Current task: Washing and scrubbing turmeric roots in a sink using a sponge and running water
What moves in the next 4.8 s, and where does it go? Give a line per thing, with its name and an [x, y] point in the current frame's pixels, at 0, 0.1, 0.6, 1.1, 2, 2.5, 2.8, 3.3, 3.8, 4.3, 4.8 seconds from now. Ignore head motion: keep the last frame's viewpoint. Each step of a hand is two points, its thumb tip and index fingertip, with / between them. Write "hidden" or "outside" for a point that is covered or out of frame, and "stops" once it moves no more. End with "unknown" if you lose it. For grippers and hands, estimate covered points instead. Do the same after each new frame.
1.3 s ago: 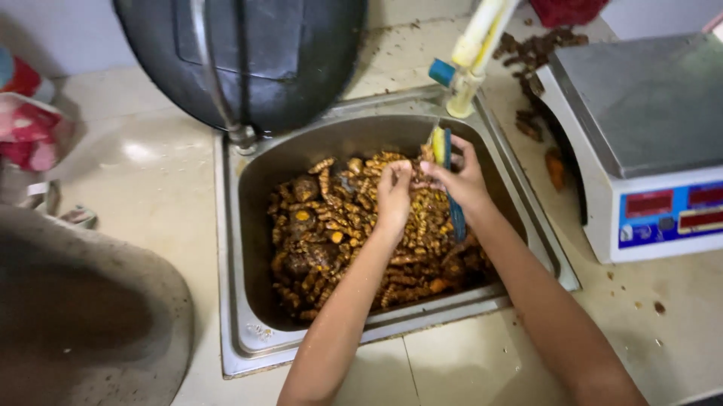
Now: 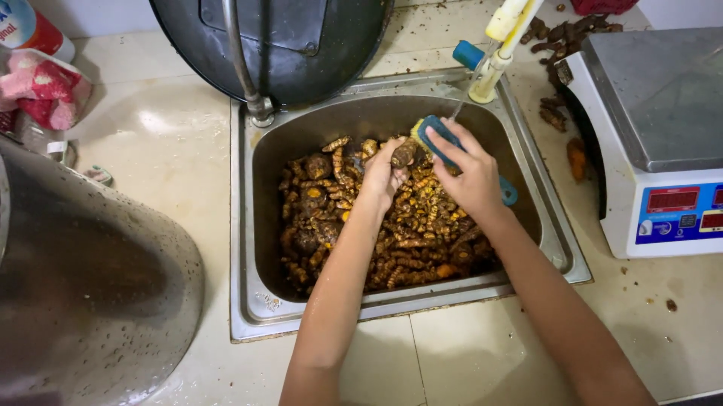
blue scrub brush with yellow head: [450, 150] [440, 153] [459, 144] [446, 154] [440, 157] [456, 152] [457, 163] [459, 170] [448, 181] [447, 185] [472, 176]
round brown turmeric root: [404, 153] [400, 157] [410, 153] [411, 146] [412, 150] [417, 157] [421, 153] [422, 155] [402, 157] hidden hidden
left hand: [404, 139]/[405, 152] [399, 139]/[402, 153] [409, 138]/[410, 150] [419, 149]/[413, 152] [427, 147]/[418, 143] [467, 173]/[457, 168] [466, 162]/[447, 160] [450, 170]/[441, 169] [427, 148]/[400, 140] [420, 155]/[413, 154] [420, 163]/[409, 162]
right hand: [436, 157]/[426, 132] [426, 163]/[414, 143] [441, 149]/[445, 121] [435, 149]/[457, 111] [430, 151]/[439, 127] [457, 140]/[463, 126] [453, 144]/[461, 133] [456, 149]/[465, 142] [439, 151]/[442, 148] [436, 156]/[443, 154] [458, 148]/[452, 161]

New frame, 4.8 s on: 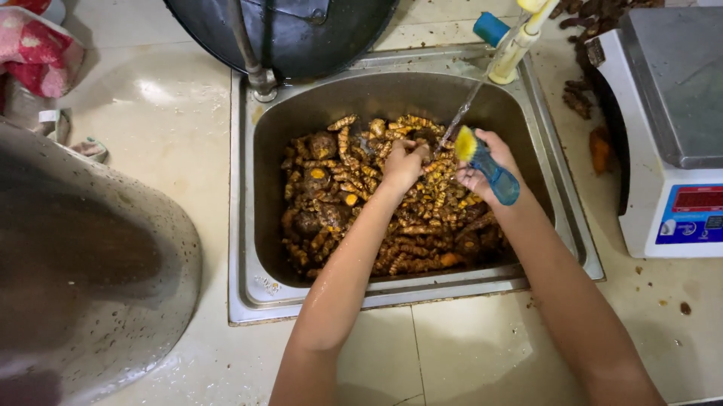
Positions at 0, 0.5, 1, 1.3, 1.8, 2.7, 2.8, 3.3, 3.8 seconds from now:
blue scrub brush with yellow head: [483, 162] [448, 134] [441, 140] [465, 125] [461, 124] [471, 138] [476, 137] [457, 150] [466, 144]
elongated orange-brown turmeric root: [418, 145] [424, 148] [431, 131] [436, 119] [432, 129] [419, 117] [430, 120] [427, 116] [437, 116]
left hand: [430, 147]/[418, 145] [419, 134]/[431, 143] [394, 112]/[410, 118] [424, 118]/[430, 106] [418, 117]/[435, 107] [407, 109]/[423, 111] [421, 112]/[424, 115] [427, 124]/[429, 118] [435, 124]/[433, 113]
right hand: [471, 132]/[464, 145] [437, 150]/[444, 109] [426, 152]/[414, 140] [464, 130]/[467, 103] [452, 132]/[456, 103] [470, 117]/[480, 103] [478, 112]/[484, 101] [443, 139]/[461, 111] [457, 128]/[471, 108]

